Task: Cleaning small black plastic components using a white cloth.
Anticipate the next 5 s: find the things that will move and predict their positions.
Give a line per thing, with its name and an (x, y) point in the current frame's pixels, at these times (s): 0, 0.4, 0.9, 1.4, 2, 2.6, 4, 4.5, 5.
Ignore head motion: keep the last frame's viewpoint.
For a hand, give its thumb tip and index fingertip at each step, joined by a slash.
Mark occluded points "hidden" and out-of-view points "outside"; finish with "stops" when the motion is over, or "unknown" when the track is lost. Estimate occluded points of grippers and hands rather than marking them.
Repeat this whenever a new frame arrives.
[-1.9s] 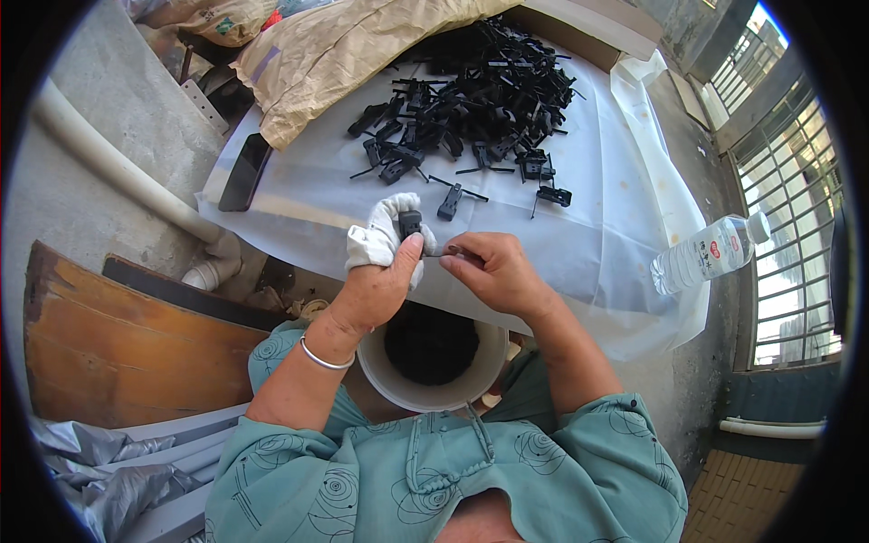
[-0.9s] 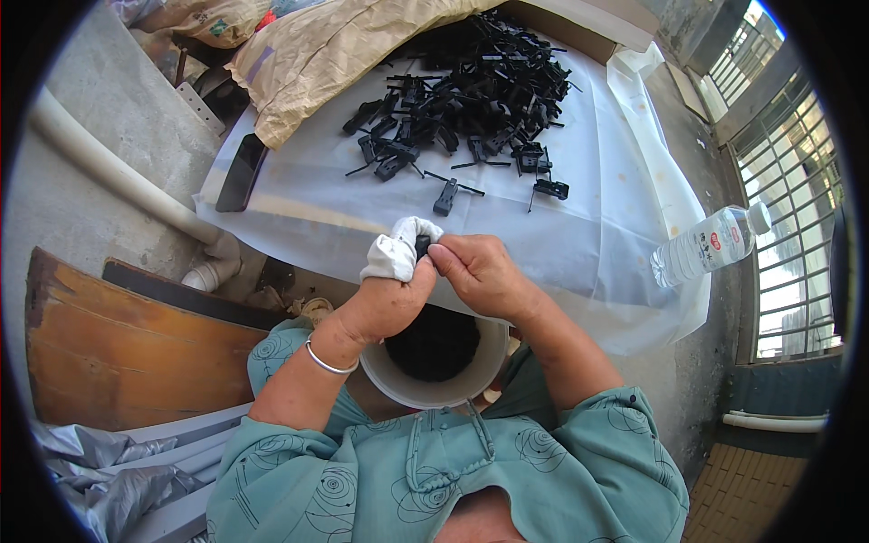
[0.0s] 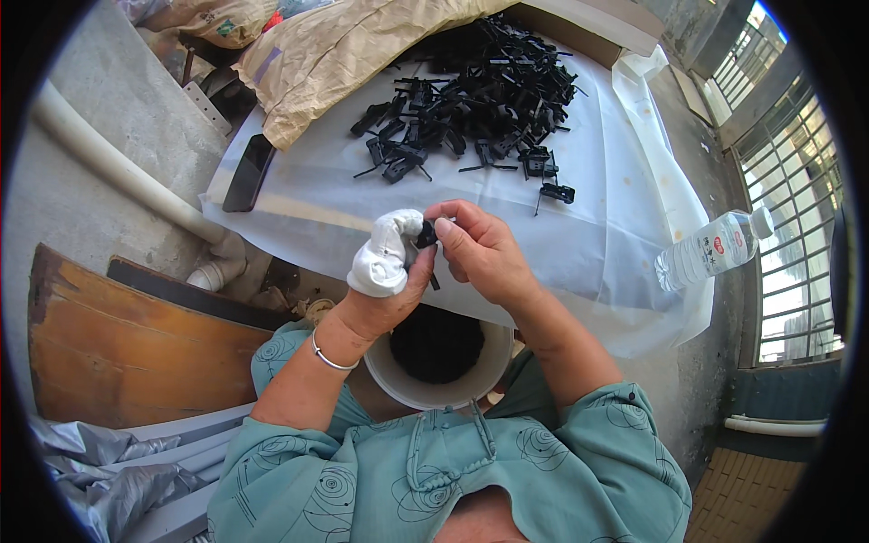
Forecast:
white cloth: (383, 254) (388, 248) (384, 242) (392, 256) (380, 233) (405, 251) (399, 253) (397, 264) (398, 246)
small trimming blade: hidden (465, 238) hidden hidden (453, 252) hidden (478, 245) (472, 248) (466, 251)
black plastic component: (426, 238) (441, 245) (435, 234) (428, 243) (412, 223) (434, 246) hidden hidden hidden
black plastic component: (557, 193) (557, 193) (557, 193) (557, 193) (557, 193) (557, 193) (449, 245) (434, 251) (427, 240)
left hand: (430, 255)/(424, 221) (434, 249)/(439, 223) (438, 250)/(435, 218) (430, 253)/(430, 221) (416, 234)/(426, 204) (438, 258)/(446, 236) (448, 263)/(452, 233) (438, 264)/(439, 235) (433, 252)/(439, 221)
right hand: (438, 228)/(430, 219) (441, 240)/(454, 238) (447, 242)/(451, 259) (434, 241)/(435, 261) (458, 257)/(456, 248) (448, 254)/(456, 259) (458, 243)/(469, 250) (442, 246)/(437, 267) (457, 258)/(456, 247)

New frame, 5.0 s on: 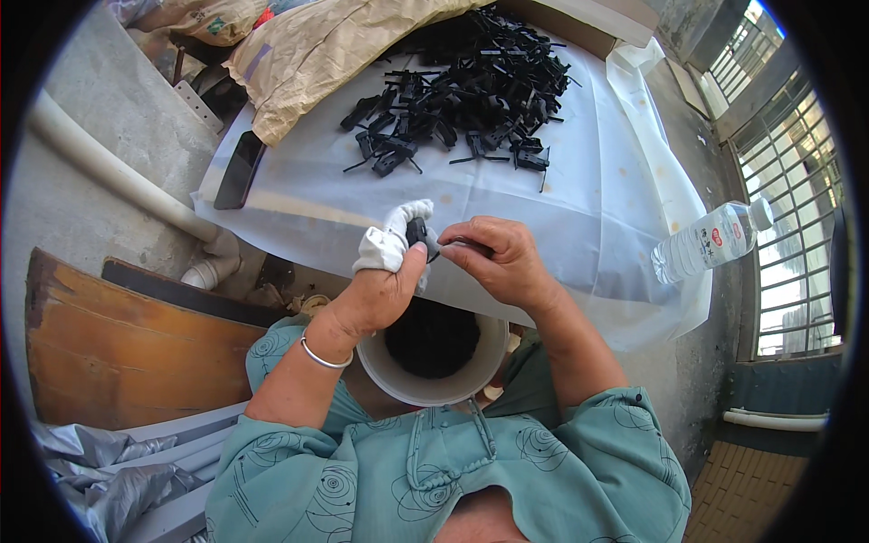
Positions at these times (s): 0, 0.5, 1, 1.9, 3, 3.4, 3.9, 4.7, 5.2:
white cloth: (387, 240) (400, 256) (389, 246) (385, 246) (387, 242) (388, 257) (364, 236) (378, 244) (380, 254)
black plastic component: (531, 162) (531, 162) (512, 176) (428, 236) (418, 236) (413, 243) hidden hidden hidden
black plastic component: (475, 144) (475, 144) (475, 144) (475, 144) (475, 144) (475, 144) (458, 154) (417, 230) (408, 237)
left hand: (423, 246)/(428, 214) (433, 261)/(438, 237) (434, 255)/(437, 233) (432, 252)/(432, 224) (428, 250)/(439, 227) (418, 255)/(423, 231) (409, 234)/(419, 224) (428, 244)/(428, 218) (419, 247)/(419, 214)
right hand: (447, 251)/(446, 241) (433, 249)/(443, 261) (521, 183)/(533, 164) (445, 238)/(457, 255) (441, 244)/(447, 241) (423, 250)/(428, 268) (473, 184)/(481, 181) (435, 228)/(445, 239) (423, 237)/(426, 255)

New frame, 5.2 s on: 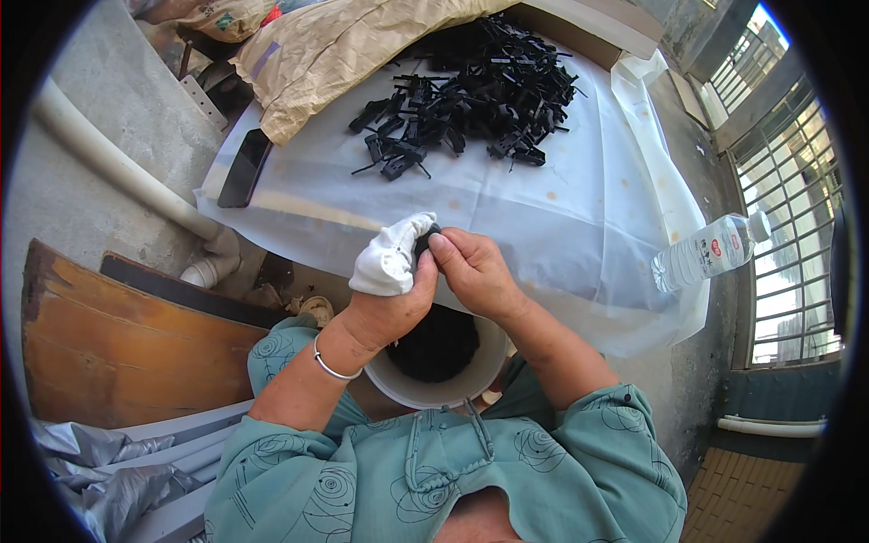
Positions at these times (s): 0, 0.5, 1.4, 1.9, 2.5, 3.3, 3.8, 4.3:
white cloth: (388, 258) (388, 240) (322, 143) (448, 124) (392, 231) (399, 242) (392, 249) (380, 237)
small trimming blade: (459, 237) (457, 239) (482, 240) (496, 240) (487, 240) (481, 241) (469, 243) (458, 245)
pile of black plastic components: (477, 92) (477, 92) (477, 92) (520, 116) stops
black plastic component: hidden hidden hidden hidden (463, 230) (458, 245) (439, 241) (424, 230)
left hand: (427, 252)/(428, 219) (425, 239)/(433, 213) (378, 143)/(357, 123) (491, 133)/(476, 119) (424, 217)/(435, 213) (454, 258)/(455, 227) (441, 257)/(438, 230) (438, 245)/(425, 213)
right hand: (431, 242)/(433, 260) (446, 248)/(449, 244) (457, 247)/(469, 268) (484, 245)/(500, 258) (476, 241)/(474, 218) (450, 241)/(465, 230) (447, 244)/(456, 258) (455, 247)/(451, 245)

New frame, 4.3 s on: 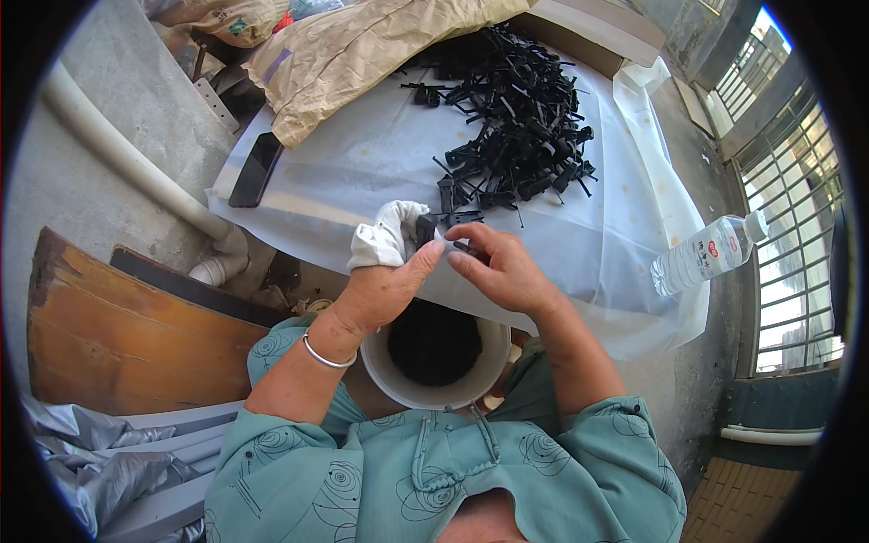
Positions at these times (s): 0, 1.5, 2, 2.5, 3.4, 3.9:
white cloth: (383, 238) (403, 249) (407, 238) (398, 242) (391, 244) (393, 256)
small trimming blade: (459, 247) (472, 253) (472, 280) (476, 258) hidden hidden
black plastic component: (467, 217) (456, 234) (466, 249) (452, 244) (449, 245) (436, 246)
left hand: (439, 245)/(427, 215) (450, 253)/(444, 221) (448, 246)/(454, 239) (444, 258)/(448, 232) (449, 262)/(451, 238) (438, 259)/(435, 231)
right hand: (455, 248)/(453, 247) (469, 254)/(477, 266) (451, 287)/(470, 286) (448, 260)/(463, 267) (456, 249)/(454, 271) (446, 243)/(443, 265)

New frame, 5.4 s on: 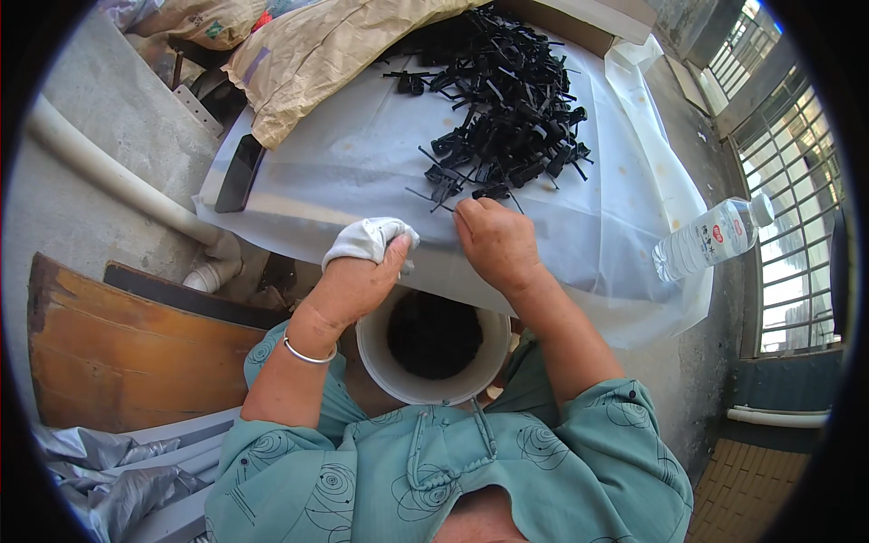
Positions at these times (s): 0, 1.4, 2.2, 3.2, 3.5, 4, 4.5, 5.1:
white cloth: (364, 240) (371, 230) (398, 258) (397, 254) (388, 242) (394, 246) (382, 242) (398, 244)
small trimming blade: hidden (444, 249) hidden hidden (464, 273) hidden hidden (470, 248)
black plastic component: (441, 191) (406, 219) (427, 247) hidden hidden hidden hidden hidden
black plastic component: (490, 191) (490, 191) (490, 191) (458, 266) (442, 238) (446, 237) (423, 233) (433, 242)
left hand: (408, 238)/(408, 237) (416, 232)/(411, 206) (431, 261)/(436, 239) (451, 277)/(460, 249) (438, 239)/(441, 225) (451, 254)/(452, 228) (436, 248)/(433, 213) (436, 255)/(451, 227)
right hand: (461, 213)/(469, 210) (444, 249)/(445, 243) (435, 251)/(446, 266) (461, 234)/(464, 243) (437, 268)/(448, 259) (460, 237)/(466, 245) (448, 241)/(449, 253) (447, 254)/(461, 252)

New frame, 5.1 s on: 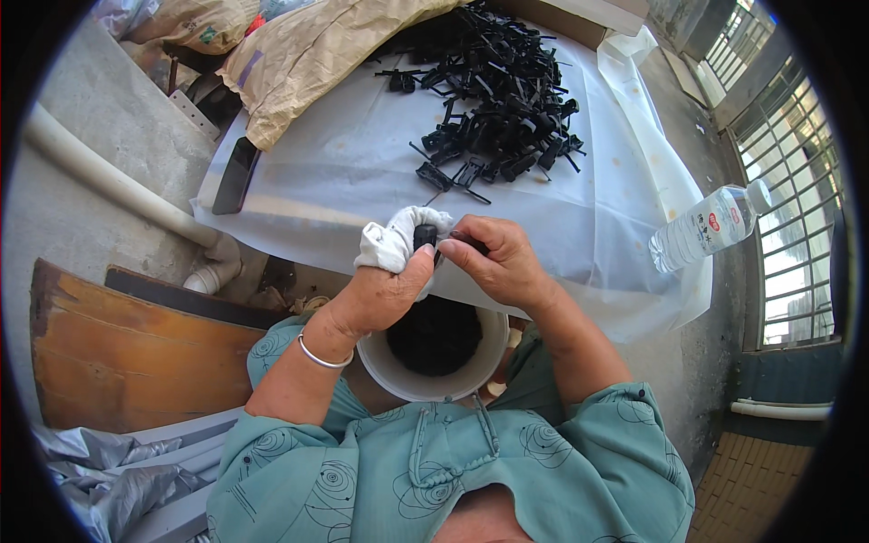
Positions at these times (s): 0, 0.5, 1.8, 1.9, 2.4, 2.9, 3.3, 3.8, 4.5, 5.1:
white cloth: (390, 240) (395, 247) (393, 237) (395, 244) (388, 247) (395, 241) (398, 253) (360, 232) (384, 237) (387, 245)
black plastic component: (466, 175) (466, 175) (447, 232) (447, 238) (434, 232) (429, 236) (426, 240) hidden hidden hidden
black plastic component: (433, 176) (433, 176) (433, 176) (433, 176) (433, 176) (433, 176) (433, 176) (425, 189) (434, 224) (429, 228)
left hand: (427, 251)/(443, 222) (431, 253)/(439, 232) (438, 237)/(441, 213) (444, 249)/(448, 223) (437, 246)/(433, 215) (431, 247)/(442, 219) (433, 254)/(436, 229) (410, 225)/(400, 202) (432, 241)/(433, 215) (430, 243)/(430, 215)
right hand: (439, 249)/(453, 247) (439, 248)/(449, 261) (444, 242)/(456, 237) (450, 228)/(460, 234) (442, 234)/(444, 254) (444, 243)/(451, 244) (433, 243)/(440, 256) (450, 211)/(454, 202) (445, 223)/(451, 241) (435, 227)/(442, 252)

